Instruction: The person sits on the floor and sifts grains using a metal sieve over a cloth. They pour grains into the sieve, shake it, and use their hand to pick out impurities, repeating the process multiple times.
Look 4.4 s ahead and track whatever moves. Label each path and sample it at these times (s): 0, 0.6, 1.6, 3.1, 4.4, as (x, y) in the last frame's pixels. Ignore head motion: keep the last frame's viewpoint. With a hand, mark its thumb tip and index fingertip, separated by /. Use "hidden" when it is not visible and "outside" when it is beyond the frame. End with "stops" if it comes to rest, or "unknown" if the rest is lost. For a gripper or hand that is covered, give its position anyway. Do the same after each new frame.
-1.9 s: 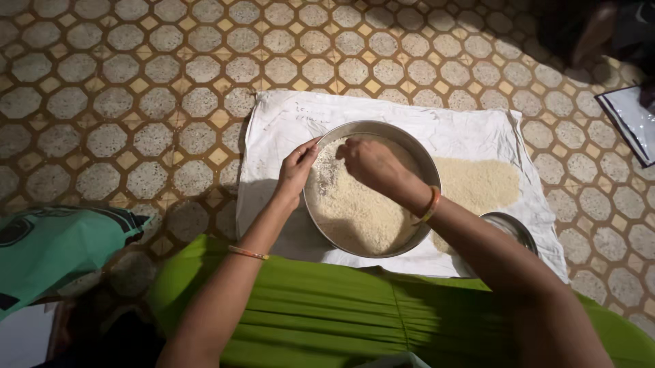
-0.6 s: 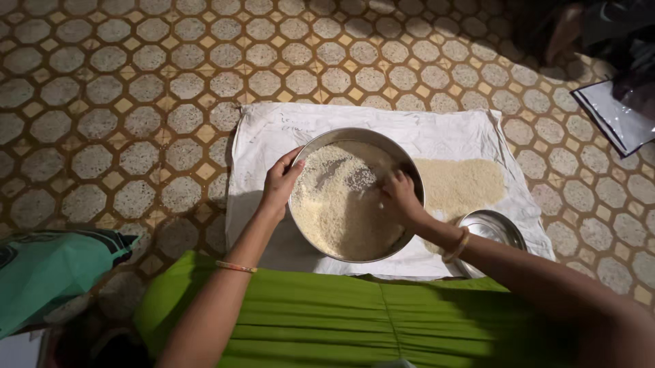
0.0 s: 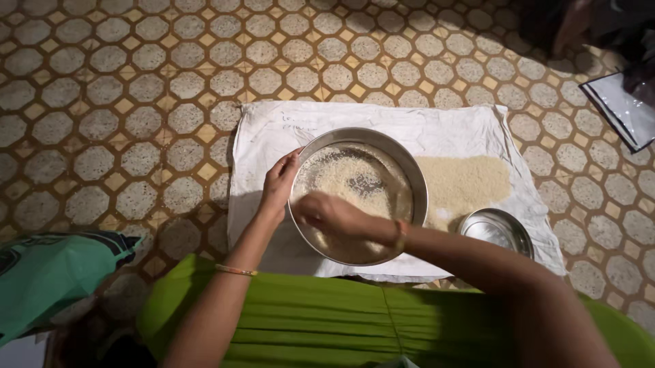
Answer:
right hand: (304, 220)/(298, 215) (344, 186)/(335, 187) (359, 206)/(367, 202) (367, 181)/(362, 180) (375, 191)/(367, 192)

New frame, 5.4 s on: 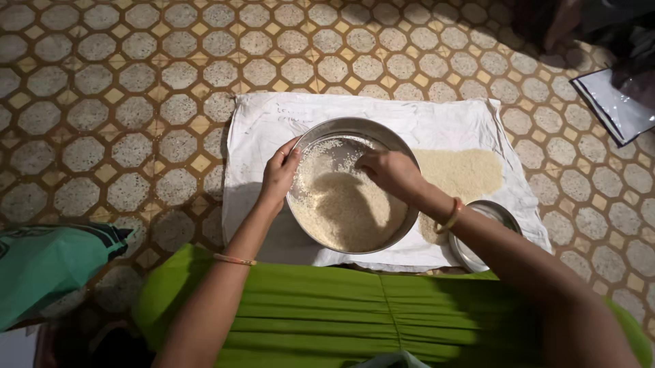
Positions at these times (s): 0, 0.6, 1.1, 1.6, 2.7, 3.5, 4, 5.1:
left hand: (298, 151)/(301, 140) (298, 151)/(301, 141) (300, 151)/(301, 141) (325, 125)/(325, 111) (337, 144)/(340, 140) (336, 163)/(327, 163) (353, 163)/(349, 163) (267, 124)/(268, 132)
right hand: (362, 167)/(357, 167) (362, 170)/(359, 171) (371, 163)/(378, 157) (409, 142)/(410, 136) (419, 159)/(415, 149) (416, 161)/(415, 148) (414, 160)/(414, 148) (410, 161)/(412, 149)

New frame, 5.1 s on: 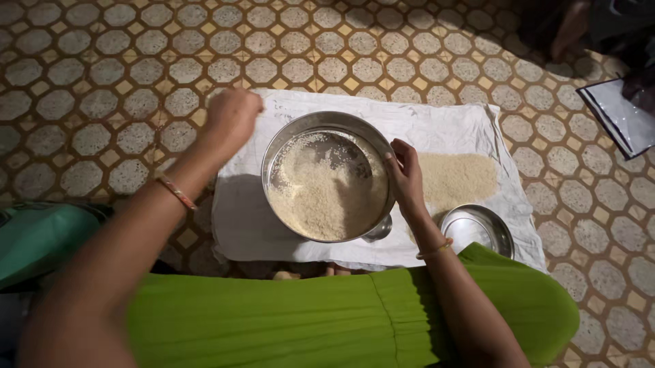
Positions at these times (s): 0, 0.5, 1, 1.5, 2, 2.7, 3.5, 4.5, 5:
left hand: (248, 111)/(250, 118) (331, 162)/(328, 160) (328, 150)/(329, 148) (353, 176)/(353, 178) (373, 216)/(362, 228) (333, 221)/(317, 235) (250, 128)/(252, 127) (302, 196)/(300, 196) (311, 218)/(308, 222)

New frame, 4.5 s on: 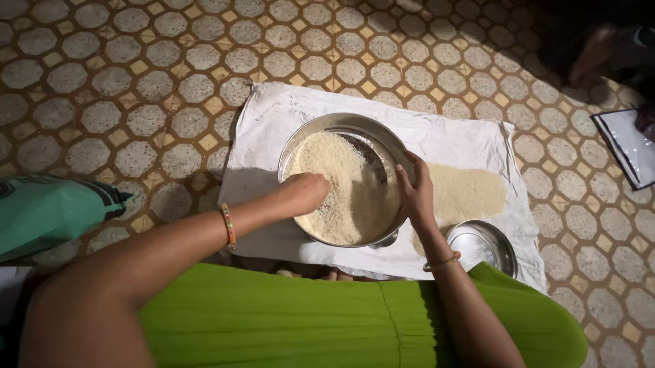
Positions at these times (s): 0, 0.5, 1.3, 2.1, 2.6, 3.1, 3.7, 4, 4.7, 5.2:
left hand: (315, 196)/(312, 196) (322, 220)/(318, 224) (343, 186)/(340, 192) (339, 210)/(334, 207) (338, 199)/(339, 202) (342, 180)/(340, 179) (324, 183)/(323, 178) (319, 192)/(320, 195) (329, 177)/(320, 180) (271, 131)/(264, 141)

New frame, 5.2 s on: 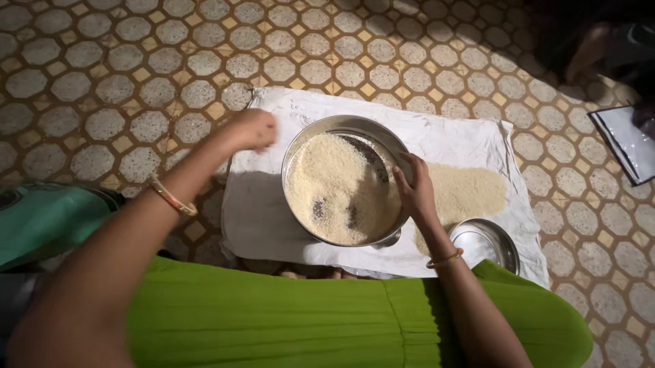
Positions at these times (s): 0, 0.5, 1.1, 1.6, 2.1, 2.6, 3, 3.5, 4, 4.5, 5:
round metal sieve: (348, 181) (345, 177) (346, 173) (345, 181) (346, 182) (353, 161) (328, 155) (343, 160) (364, 173) (329, 152) (325, 169)
left hand: (270, 135)/(264, 144) (256, 122)/(276, 99) (290, 137)/(289, 128) (295, 140)/(300, 130) (297, 140)/(302, 128) (293, 135)/(294, 127) (274, 128)/(281, 122) (283, 127)/(290, 127) (301, 143)/(304, 145) (268, 128)/(271, 128) (270, 136)/(272, 139)
right hand: (395, 168)/(402, 153) (394, 162)/(406, 147) (320, 211)/(304, 203) (325, 147)/(310, 156) (317, 215)/(313, 212) (419, 151)/(427, 138) (417, 168)/(399, 166) (436, 162)/(403, 162) (447, 148)/(411, 160) (422, 156)/(439, 140) (363, 201)/(363, 187)

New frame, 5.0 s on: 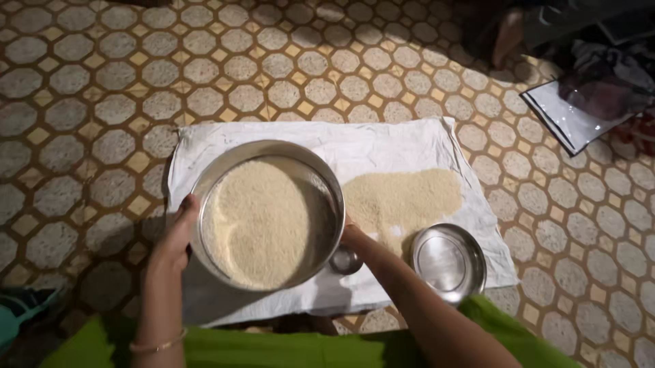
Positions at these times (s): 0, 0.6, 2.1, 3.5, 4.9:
left hand: (192, 197)/(199, 194) (195, 195)/(190, 194) (199, 194)/(200, 193) (210, 190)/(210, 186) (203, 186)/(205, 182)
right hand: (318, 231)/(316, 216) (346, 195)/(340, 169) (341, 192)/(349, 173) (397, 221)/(398, 209) (445, 286)/(445, 276)

